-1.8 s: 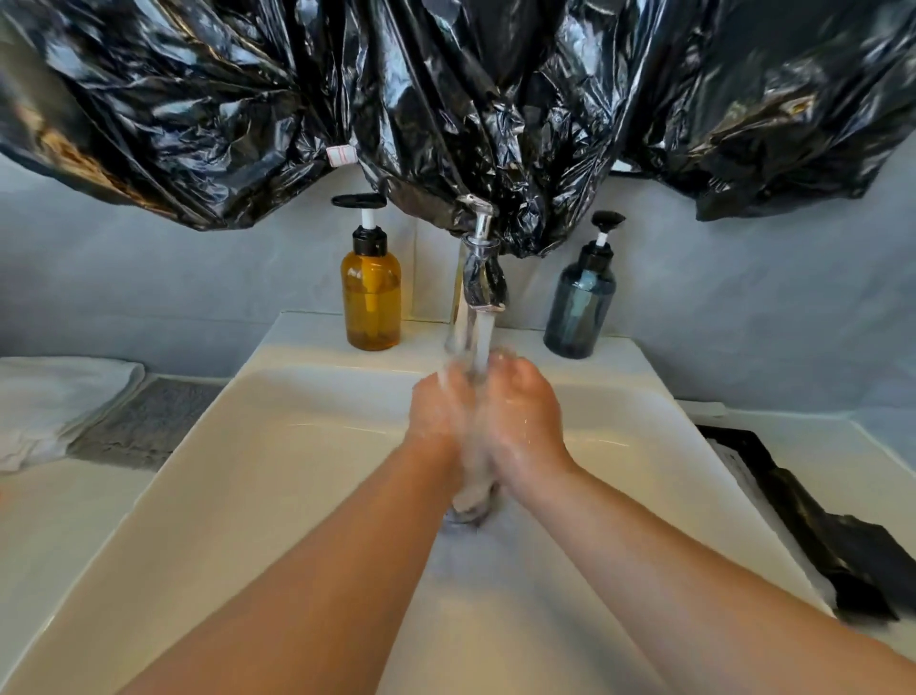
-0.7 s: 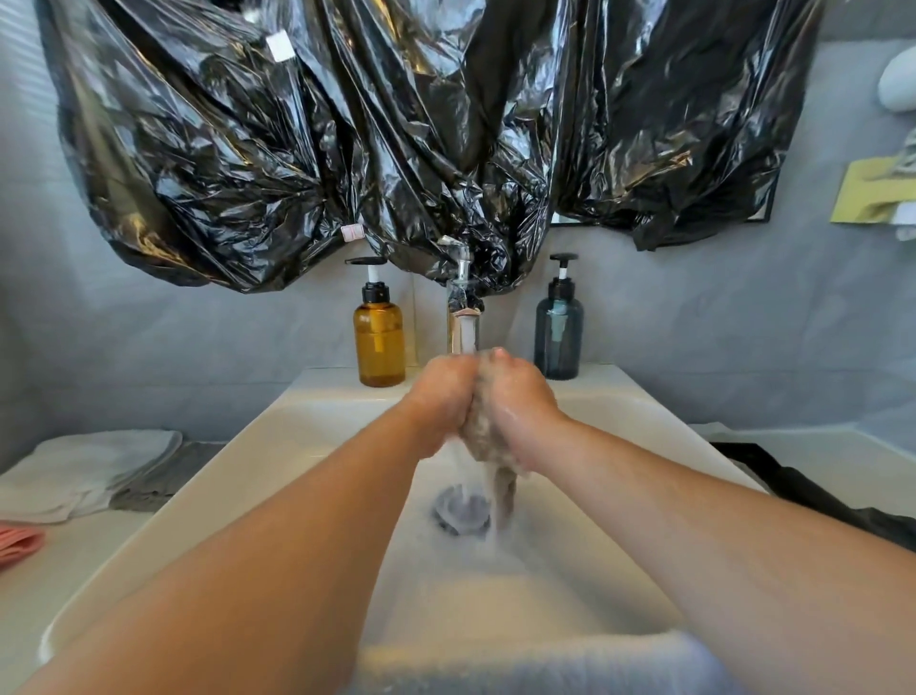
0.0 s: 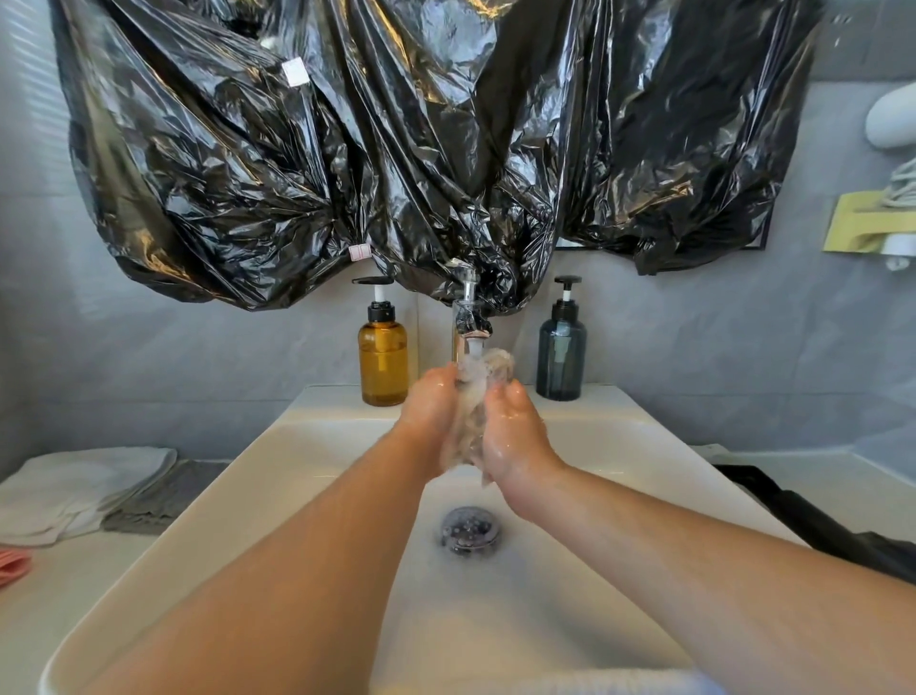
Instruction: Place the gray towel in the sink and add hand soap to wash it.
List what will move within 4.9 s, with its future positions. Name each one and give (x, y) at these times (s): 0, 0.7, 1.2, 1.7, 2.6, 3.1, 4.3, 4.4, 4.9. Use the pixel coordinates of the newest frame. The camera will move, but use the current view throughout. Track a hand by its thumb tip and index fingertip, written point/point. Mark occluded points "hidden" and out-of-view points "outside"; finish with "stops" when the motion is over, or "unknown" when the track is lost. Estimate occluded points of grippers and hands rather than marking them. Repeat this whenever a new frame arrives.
small gray towel: (474, 408) (494, 400) (461, 459) (501, 424) (477, 428) (467, 423) (477, 441) (491, 430) (481, 409)
left hand: (457, 366)/(474, 377) (490, 370)/(483, 364) (449, 379)/(459, 393) (494, 380)/(495, 392) (481, 371)/(492, 393) (463, 366)/(474, 383) (481, 379)/(480, 374) (503, 397)/(492, 389) (463, 357)/(486, 386)
right hand: (498, 371)/(474, 385) (517, 390)/(496, 386) (456, 393)/(444, 423) (494, 387)/(479, 398) (493, 383)/(470, 408) (489, 366)/(465, 383) (483, 378)/(461, 416) (475, 387)/(478, 403) (498, 381)/(484, 378)

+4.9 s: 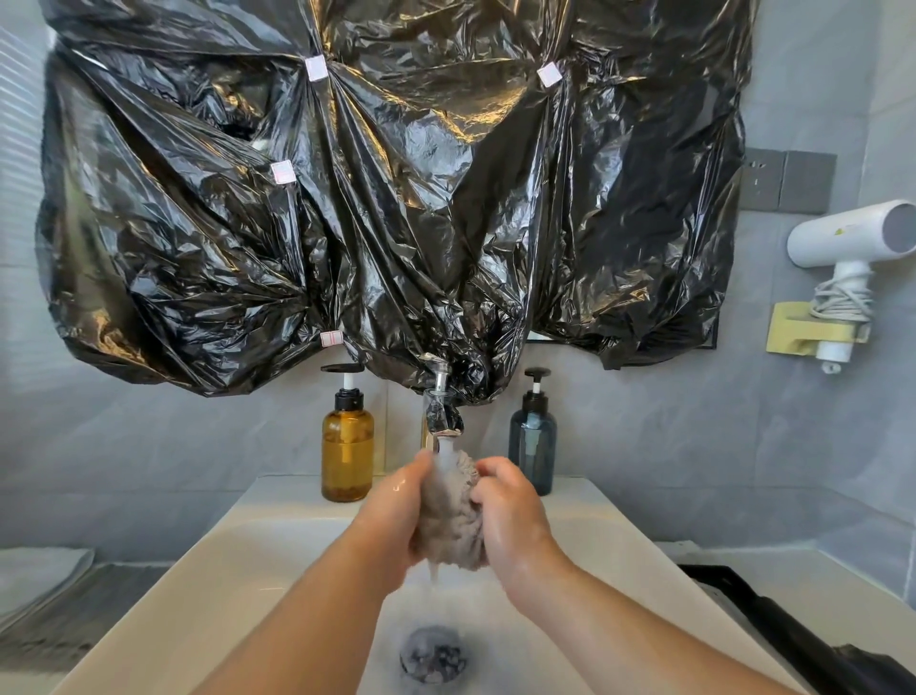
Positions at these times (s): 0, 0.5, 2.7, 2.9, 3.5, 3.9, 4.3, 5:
small gray towel: (451, 513) (467, 547) (476, 551) (481, 523) (450, 524) (451, 508) (446, 530) (429, 520)
left hand: (433, 454)/(456, 485) (470, 490)/(480, 528) (461, 473)/(481, 512) (476, 462)/(510, 539) (458, 495)/(454, 497) (442, 475)/(465, 518) (444, 475)/(457, 488) (408, 462)/(423, 486)
right hand: (469, 483)/(455, 479) (494, 473)/(472, 490) (490, 471)/(474, 477) (513, 454)/(503, 459) (464, 469)/(447, 484) (481, 488)/(468, 473) (473, 466)/(445, 491) (445, 482)/(424, 494)

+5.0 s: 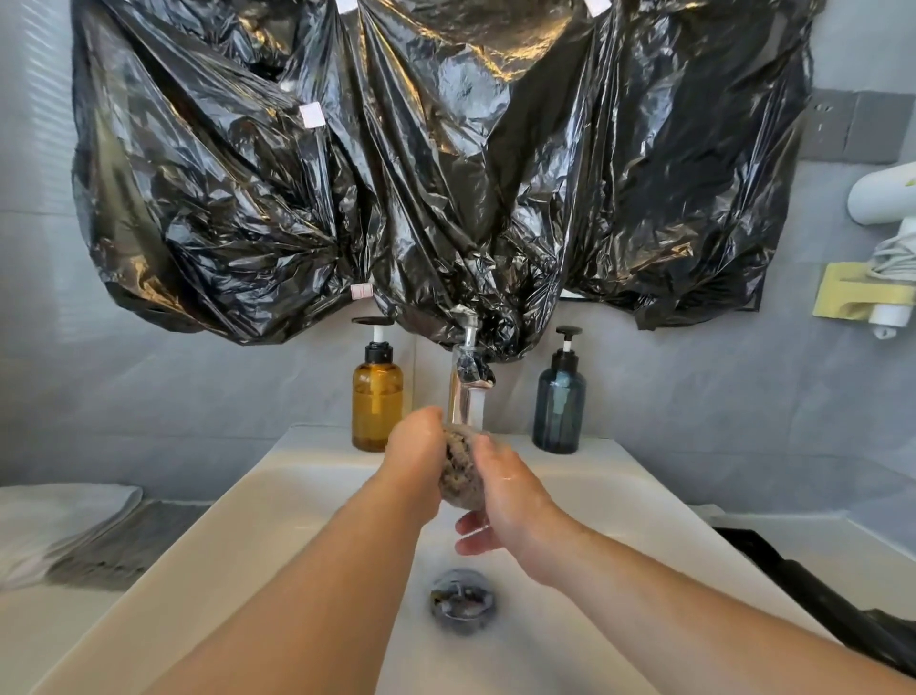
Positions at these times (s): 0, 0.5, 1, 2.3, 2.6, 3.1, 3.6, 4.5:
small gray towel: (459, 469) (483, 463) (477, 469) (455, 474) (460, 454) (480, 470) (497, 473) (484, 460)
left hand: (438, 412)/(454, 437) (462, 411)/(475, 436) (472, 420)/(487, 446) (390, 372)/(412, 383) (390, 371)/(414, 379) (454, 429)/(458, 431) (478, 458)/(494, 464) (475, 419)/(484, 437)
right hand: (476, 432)/(454, 444) (497, 425)/(480, 441) (503, 419)/(478, 435) (465, 495)/(467, 468) (461, 504)/(441, 489) (485, 440)/(477, 448) (512, 415)/(507, 455) (539, 441)/(519, 436)

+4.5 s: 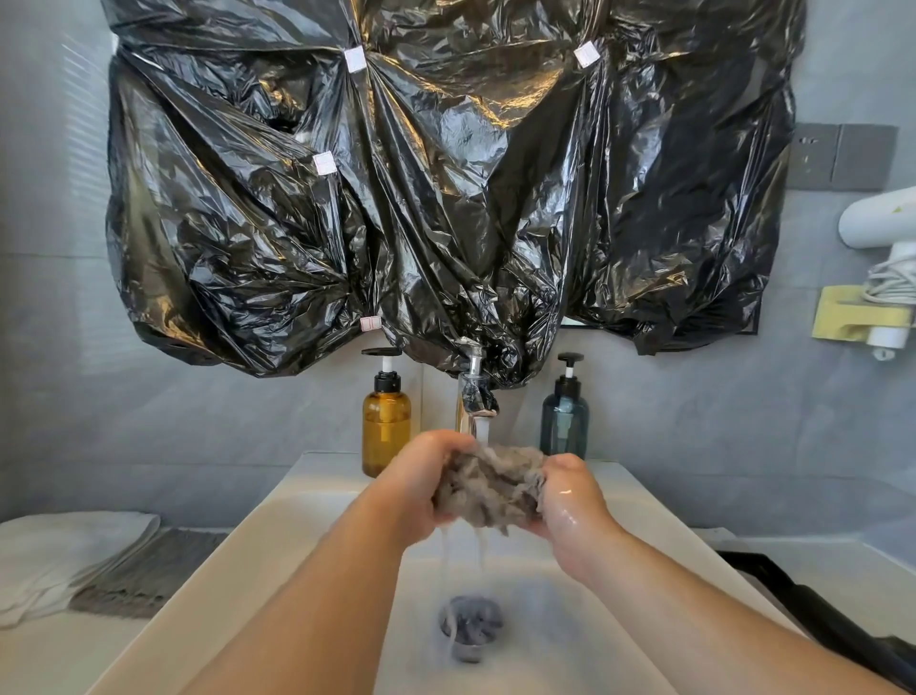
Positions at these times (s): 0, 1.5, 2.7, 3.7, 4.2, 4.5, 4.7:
small gray towel: (490, 487) (483, 487) (492, 523) (491, 499) (477, 482) (484, 468) (489, 509)
left hand: (480, 448)/(489, 465) (449, 435)/(463, 449) (498, 465)/(505, 466) (493, 459)/(505, 487) (461, 446)/(475, 449) (476, 448)/(491, 456) (495, 470)/(503, 492)
right hand: (543, 468)/(524, 464) (494, 456)/(470, 471) (488, 463)/(474, 480) (506, 449)/(487, 465) (496, 475)/(480, 471) (487, 451)/(473, 468) (514, 451)/(498, 466)

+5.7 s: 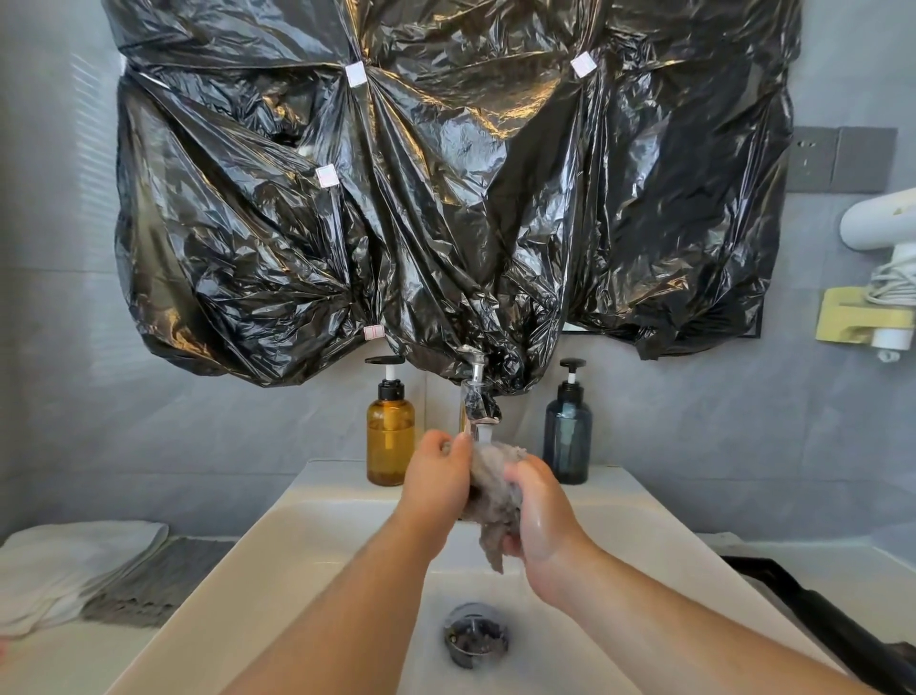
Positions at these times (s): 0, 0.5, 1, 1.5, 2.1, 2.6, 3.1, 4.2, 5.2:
small gray towel: (492, 494) (502, 539) (482, 494) (494, 515) (487, 497) (487, 501) (482, 524) (500, 527) (486, 499)
left hand: (461, 432)/(465, 447) (496, 488)/(507, 508) (464, 437)/(476, 459) (501, 463)/(518, 486) (484, 466)/(487, 470) (466, 440)/(488, 462) (481, 454)/(493, 484) (489, 485)/(505, 510) (456, 460)/(467, 465)
right hand: (504, 469)/(487, 471) (519, 466)/(497, 486) (509, 456)/(492, 470) (511, 452)/(496, 466) (514, 459)/(490, 476) (518, 472)/(491, 474) (514, 453)/(494, 482) (520, 471)/(499, 492) (517, 467)/(477, 481)

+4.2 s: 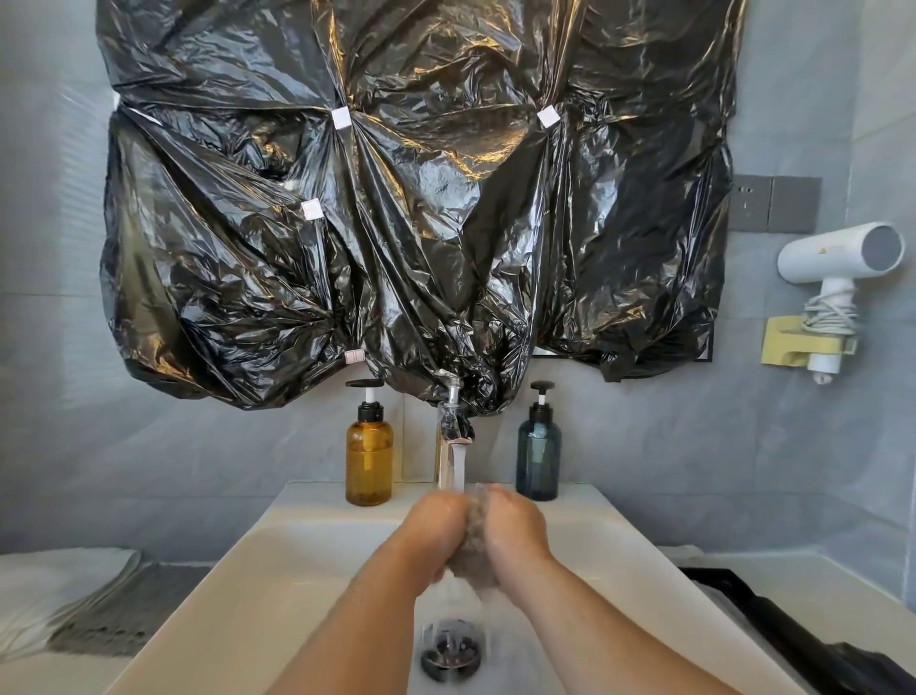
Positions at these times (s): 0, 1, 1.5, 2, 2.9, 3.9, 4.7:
small gray towel: (474, 542) (460, 515) (458, 553) (439, 497) (451, 507) (458, 514) (455, 507)
left hand: (463, 502)/(479, 526) (432, 478)/(442, 482) (469, 502)/(483, 514) (419, 476)/(445, 479) (437, 475)/(455, 483) (446, 462)/(460, 481) (424, 456)/(442, 472)
right hand: (493, 488)/(473, 508) (490, 484)/(453, 499) (481, 483)/(470, 497) (462, 479)/(446, 469) (465, 474)/(450, 479) (483, 489)/(469, 493) (472, 487)/(448, 491)

